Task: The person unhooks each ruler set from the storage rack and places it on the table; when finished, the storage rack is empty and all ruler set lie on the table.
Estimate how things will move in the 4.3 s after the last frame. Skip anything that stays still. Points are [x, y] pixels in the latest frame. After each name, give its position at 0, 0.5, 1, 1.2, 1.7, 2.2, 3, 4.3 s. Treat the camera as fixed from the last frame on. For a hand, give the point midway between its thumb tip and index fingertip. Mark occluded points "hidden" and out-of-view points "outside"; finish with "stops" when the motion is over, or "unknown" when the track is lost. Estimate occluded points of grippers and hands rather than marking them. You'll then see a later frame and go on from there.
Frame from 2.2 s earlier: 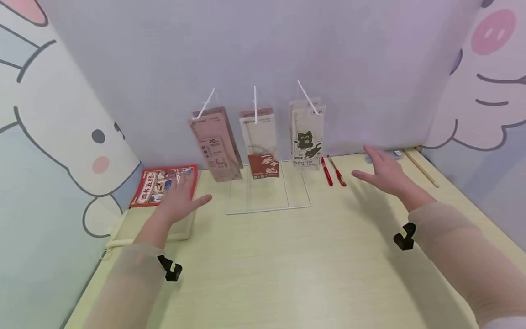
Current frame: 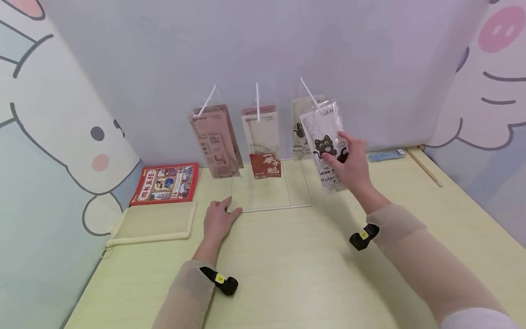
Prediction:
white cat ruler set: [326, 148] [333, 154] [340, 157] [344, 158] [385, 165] [421, 201] [467, 232] [475, 232]
right hand: [334, 142] [341, 148] [349, 153] [354, 154] [396, 156] [428, 187] [472, 222] [395, 175]

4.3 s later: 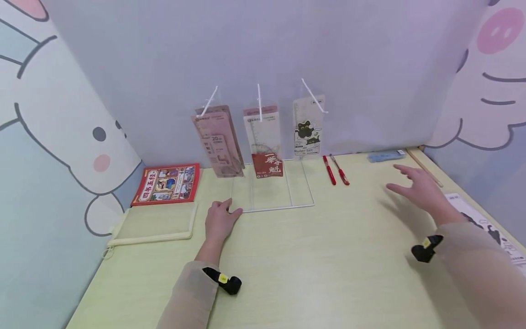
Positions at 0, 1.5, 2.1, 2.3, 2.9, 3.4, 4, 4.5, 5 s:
white cat ruler set: [308, 128] [310, 131] [320, 143] [322, 146] [334, 156] [342, 166] [370, 172] [399, 197] [415, 220]
right hand: [396, 176] [312, 129] [321, 136] [323, 139] [335, 151] [343, 160] [371, 162] [397, 183] [405, 204]

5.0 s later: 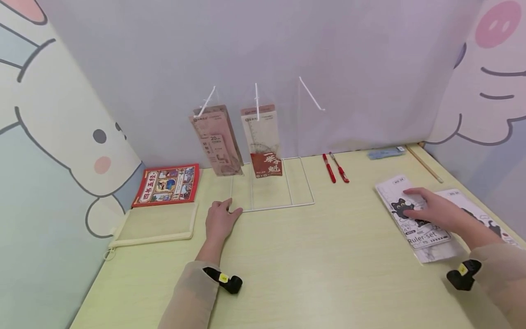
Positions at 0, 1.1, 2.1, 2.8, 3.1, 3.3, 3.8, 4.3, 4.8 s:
white cat ruler set: [417, 219] [436, 233] stops
red and white ruler set: [262, 143] [262, 143] [262, 143] [262, 143] [262, 145] [265, 147] [280, 149] [281, 156] [287, 161]
right hand: [408, 203] [429, 222] [350, 179] [280, 165] [270, 159] [273, 155] [287, 146] [289, 150] [295, 157]

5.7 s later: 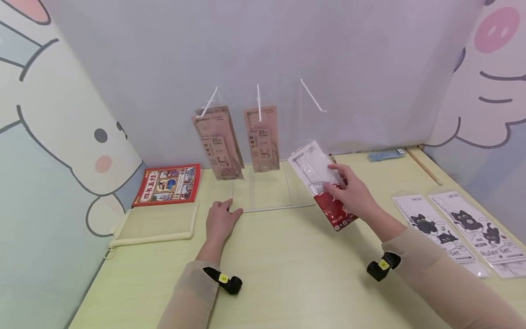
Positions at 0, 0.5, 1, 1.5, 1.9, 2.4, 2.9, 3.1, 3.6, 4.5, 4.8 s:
red and white ruler set: [324, 186] [356, 208] [380, 222] [392, 232] [394, 235] [382, 221] stops
pink ruler set: [262, 139] [262, 139] [262, 139] [262, 139] [262, 139] [262, 139] [262, 139] [262, 139] [261, 139] [273, 145] [277, 149]
right hand: [329, 175] [359, 200] [380, 213] [389, 226] [392, 231] [378, 213] [319, 186] [297, 174] [271, 158] [281, 145] [285, 146]

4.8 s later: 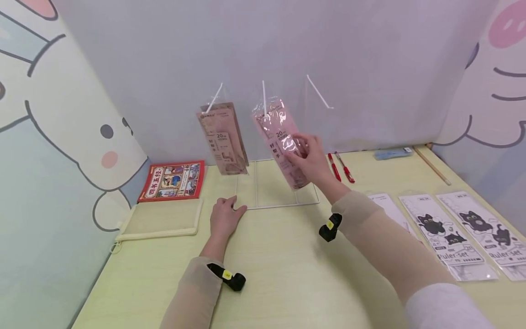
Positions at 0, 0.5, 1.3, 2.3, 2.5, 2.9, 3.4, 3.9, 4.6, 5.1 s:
pink ruler set: [283, 145] [290, 155] [302, 167] [355, 233] [357, 238] stops
pink ruler set: [222, 141] [222, 141] [222, 141] [222, 141] [222, 141] [222, 141] [222, 141] [222, 141] [221, 142] [233, 144]
right hand: [290, 144] [297, 153] [310, 160] [354, 222] [356, 230] [348, 217] [283, 185] [248, 169] [228, 160] [241, 151]

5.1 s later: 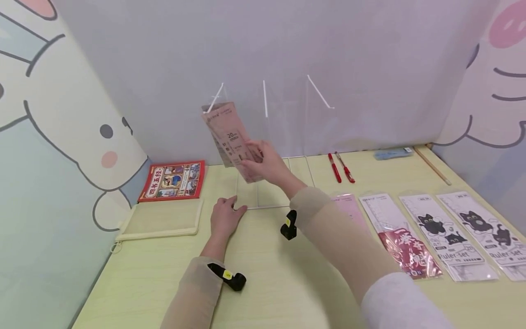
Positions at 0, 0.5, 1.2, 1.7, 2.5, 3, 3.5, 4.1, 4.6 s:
pink ruler set: [233, 143] [237, 149] [243, 154] [291, 181] [309, 231] [314, 249] [316, 251] stops
right hand: [241, 151] [247, 150] [253, 154] [291, 181] [307, 227] [314, 247] [316, 245] [263, 171] [235, 148]

